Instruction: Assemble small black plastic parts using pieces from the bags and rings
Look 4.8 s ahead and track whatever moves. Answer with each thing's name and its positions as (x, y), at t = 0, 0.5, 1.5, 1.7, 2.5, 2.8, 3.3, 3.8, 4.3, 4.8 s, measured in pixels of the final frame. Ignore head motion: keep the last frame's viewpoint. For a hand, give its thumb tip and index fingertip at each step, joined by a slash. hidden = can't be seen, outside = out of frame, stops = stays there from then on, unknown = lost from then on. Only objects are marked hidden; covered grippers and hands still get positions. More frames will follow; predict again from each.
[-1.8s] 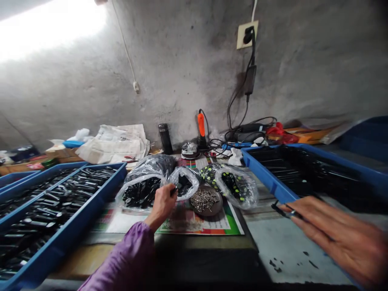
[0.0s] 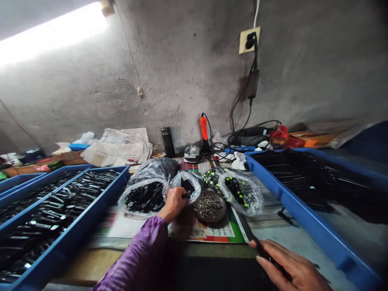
long black plastic strip: (267, 257) (268, 258) (221, 282) (217, 289) outside outside outside outside outside outside
small black plastic clip piece: (186, 195) (182, 191) (204, 264) (201, 266) (204, 279) (201, 271) (202, 276) outside (210, 290) outside
left hand: (190, 196)/(186, 197) (189, 194)/(186, 198) (218, 281)/(211, 281) (215, 282)/(209, 282) outside (211, 288)/(209, 290) (211, 289)/(209, 280) outside outside outside
right hand: (258, 253)/(248, 242) (255, 256)/(247, 243) (218, 282)/outside outside outside outside outside outside outside outside/(204, 290)

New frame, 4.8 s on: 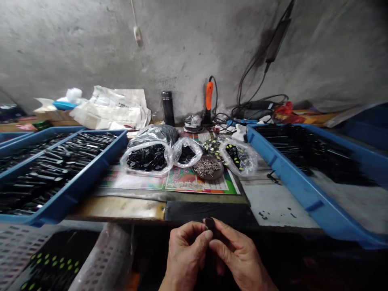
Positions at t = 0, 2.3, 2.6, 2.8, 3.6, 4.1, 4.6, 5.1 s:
long black plastic strip: (210, 242) hidden (170, 219) (180, 223) (203, 236) (208, 240) (208, 238) (208, 233)
small black plastic clip piece: (210, 223) hidden (172, 214) (182, 218) (206, 231) (210, 235) (210, 234) (209, 229)
black plastic lever with round head: hidden (160, 157) (180, 187) (195, 197) (214, 222) (214, 229) (213, 228) (211, 224)
right hand: (210, 239)/(202, 222) (159, 160)/(157, 161) (179, 186)/(180, 185) (194, 197)/(194, 196) (212, 212)/(214, 216) (210, 225)/(213, 228) (207, 218)/(210, 228) (206, 216)/(208, 227)

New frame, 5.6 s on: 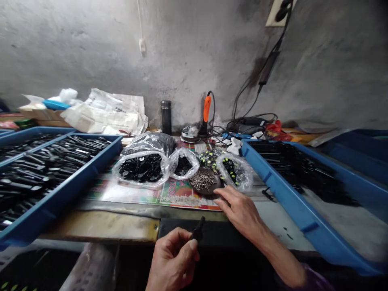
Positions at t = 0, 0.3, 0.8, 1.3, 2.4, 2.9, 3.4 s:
tiny metal pin: hidden hidden hidden (205, 227) (194, 240) (194, 238) (194, 235)
left hand: (201, 237)/(194, 249) (197, 233)/(192, 247) (197, 234)/(191, 247) (198, 237)/(192, 248) (200, 243)/(195, 256) stops
right hand: (217, 198)/(212, 194) (210, 195)/(207, 191) (209, 193)/(207, 195) (208, 224)/(207, 229) (193, 240)/(196, 239) (192, 238)/(196, 248) (192, 233)/(197, 245)

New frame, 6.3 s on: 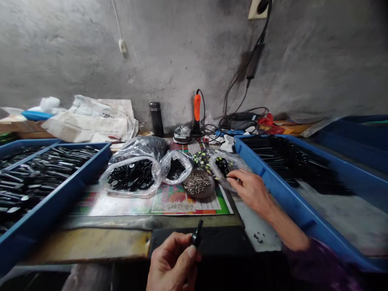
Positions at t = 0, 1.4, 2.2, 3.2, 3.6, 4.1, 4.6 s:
long black plastic strip: (195, 242) (198, 262) (197, 263) (196, 268) (197, 266) (197, 264) (197, 268)
small black plastic clip piece: (196, 238) (199, 256) (198, 256) (198, 261) (198, 259) (199, 257) (199, 261)
black plastic lever with round head: (198, 231) (201, 248) (200, 249) (202, 253) (202, 251) (201, 249) (202, 253)
tiny metal pin: (195, 237) (197, 256) (196, 256) (196, 261) (196, 259) (196, 258) (197, 261)
left hand: (199, 242)/(194, 244) (199, 264)/(198, 263) (199, 266)/(197, 265) (199, 271)/(195, 274) (200, 273)/(196, 272) (198, 270)/(194, 269) (199, 272)/(195, 275)
right hand: (228, 178)/(225, 180) (200, 260)/(205, 262) (198, 262)/(206, 267) (195, 275)/(207, 252) (195, 267)/(209, 248) (196, 269)/(210, 256) (197, 272)/(207, 256)

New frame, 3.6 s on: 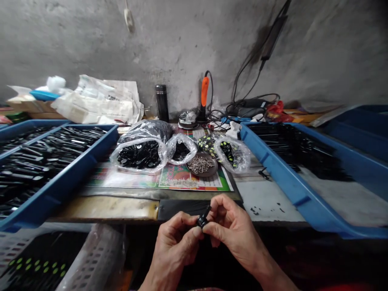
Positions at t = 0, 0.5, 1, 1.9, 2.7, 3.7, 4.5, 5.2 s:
long black plastic strip: (201, 225) (201, 224) (201, 226) (197, 223) (192, 219) (181, 213) stops
small black plastic clip piece: (202, 220) (203, 219) (203, 222) (198, 218) (193, 215) (183, 209) (182, 210) (182, 207)
black plastic lever with round head: (206, 214) (205, 213) (206, 216) (199, 212) (195, 209) (185, 202) stops
tiny metal pin: (201, 220) (200, 219) (201, 222) (196, 218) (191, 214) (181, 208) (180, 210) hidden
left hand: (204, 228)/(199, 230) (202, 225)/(198, 228) (203, 228)/(199, 232) (197, 222)/(196, 226) (191, 221)/(193, 223) (180, 211)/(185, 214) (180, 211)/(184, 215) (181, 212)/(184, 218)
right hand: (200, 225)/(212, 213) (200, 227)/(212, 219) (201, 228)/(209, 219) (206, 227)/(202, 218) (198, 225)/(199, 216) (181, 210)/(188, 186) (183, 207)/(187, 187) (181, 209)/(186, 215)

